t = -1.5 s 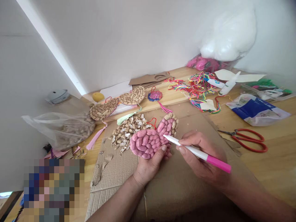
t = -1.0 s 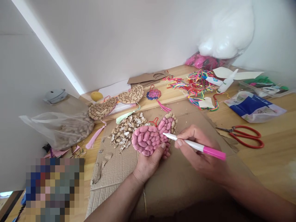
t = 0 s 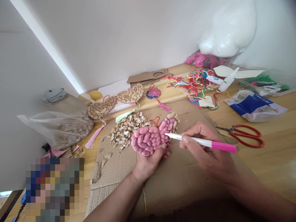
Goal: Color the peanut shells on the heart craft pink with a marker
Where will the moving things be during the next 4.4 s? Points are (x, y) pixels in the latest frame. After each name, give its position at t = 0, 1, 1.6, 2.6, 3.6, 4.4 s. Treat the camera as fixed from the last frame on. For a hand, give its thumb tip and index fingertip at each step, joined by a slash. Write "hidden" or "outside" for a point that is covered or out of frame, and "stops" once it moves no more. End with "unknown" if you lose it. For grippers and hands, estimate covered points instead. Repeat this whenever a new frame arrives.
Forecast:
white and pink marker: (201, 142) (196, 138) (195, 134) (214, 139) (196, 144) (199, 145)
left hand: (167, 143)/(169, 150) (166, 142)/(168, 150) (166, 142)/(168, 149) (165, 140)/(167, 147) stops
right hand: (184, 137)/(186, 143) (179, 136)/(178, 139) (181, 135)/(179, 137) (191, 136)/(190, 133) (183, 139)/(183, 140) (183, 140)/(184, 142)

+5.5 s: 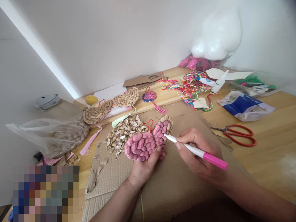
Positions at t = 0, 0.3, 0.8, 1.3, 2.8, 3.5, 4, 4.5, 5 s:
white and pink marker: (196, 150) (196, 151) (196, 151) (199, 147) (194, 157) (192, 156) (195, 156) (195, 156) (194, 158)

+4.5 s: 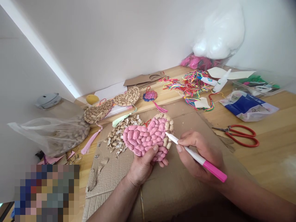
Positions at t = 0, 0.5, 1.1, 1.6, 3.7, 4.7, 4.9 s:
pink peanut shell heart craft: (149, 138) (149, 137) (149, 137) (148, 137) (167, 138) (164, 144) (163, 142)
white and pink marker: (196, 156) (195, 159) (197, 156) (196, 159) hidden (192, 121) (198, 151)
left hand: (159, 145)/(165, 152) (158, 144)/(164, 150) (159, 145)/(165, 151) (159, 145)/(165, 149) (169, 157)/(168, 157) (158, 148)/(156, 143) (156, 146)/(157, 144)

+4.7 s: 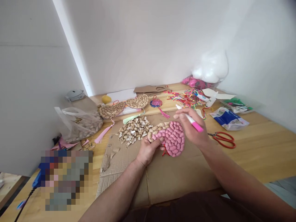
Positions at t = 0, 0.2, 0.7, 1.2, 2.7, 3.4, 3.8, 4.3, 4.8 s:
white and pink marker: (190, 119) (193, 134) (189, 140) (186, 145) (188, 150) (184, 132) (182, 130) (182, 129) (184, 127)
right hand: (179, 118)/(176, 116) (188, 128)/(177, 127) (176, 137)/(176, 137) (173, 141)/(174, 141) (173, 143)/(173, 143) (171, 133)/(170, 130) (172, 131)/(170, 131) (171, 130)/(170, 131) (174, 128)/(172, 130)

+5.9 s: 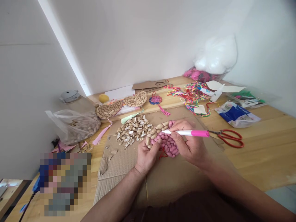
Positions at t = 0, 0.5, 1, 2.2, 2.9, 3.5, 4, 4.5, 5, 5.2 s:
white and pink marker: (185, 133) (187, 132) (187, 133) (188, 130) (186, 135) (189, 131) (189, 136) (189, 137) (186, 143) (194, 130)
left hand: (161, 139)/(159, 144) (160, 139)/(160, 142) (161, 139)/(160, 141) (161, 138)/(161, 140) (160, 138)/(161, 136) (160, 137)/(161, 139) (160, 138)/(161, 140) (162, 141)/(162, 143) stops
right hand: (172, 134)/(170, 133) (174, 132)/(172, 131) (174, 133)/(172, 133) (175, 131)/(173, 127) (174, 133)/(173, 132) (176, 131)/(173, 129) (175, 134)/(173, 131) (174, 136)/(172, 135) (172, 138)/(172, 138) (181, 129)/(179, 128)

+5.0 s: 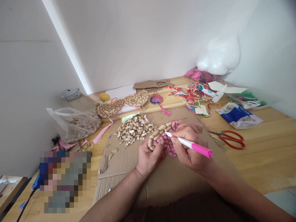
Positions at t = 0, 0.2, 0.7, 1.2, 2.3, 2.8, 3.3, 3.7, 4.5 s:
pink peanut shell heart craft: (166, 136) (168, 138) (165, 140) (165, 132) (171, 125) (170, 127) (169, 128) (168, 130) (154, 130)
white and pink marker: (188, 144) (197, 131) (189, 125) (193, 124) (202, 123) (201, 124) (198, 124) (197, 125) (186, 136)
left hand: (163, 141)/(162, 143) (162, 139)/(163, 142) (155, 135)/(155, 143) (149, 130)/(157, 127) (157, 136)/(171, 146) (163, 139)/(169, 151) (162, 141)/(168, 156) (166, 146)/(171, 154) (171, 149)/(167, 129)
right hand: (174, 138)/(174, 138) (184, 129)/(181, 129) (178, 123)/(178, 121) (179, 121)/(182, 120) (188, 117)/(193, 116) (187, 118)/(191, 117) (184, 119)/(190, 117) (183, 120)/(188, 118) (169, 132)/(175, 129)

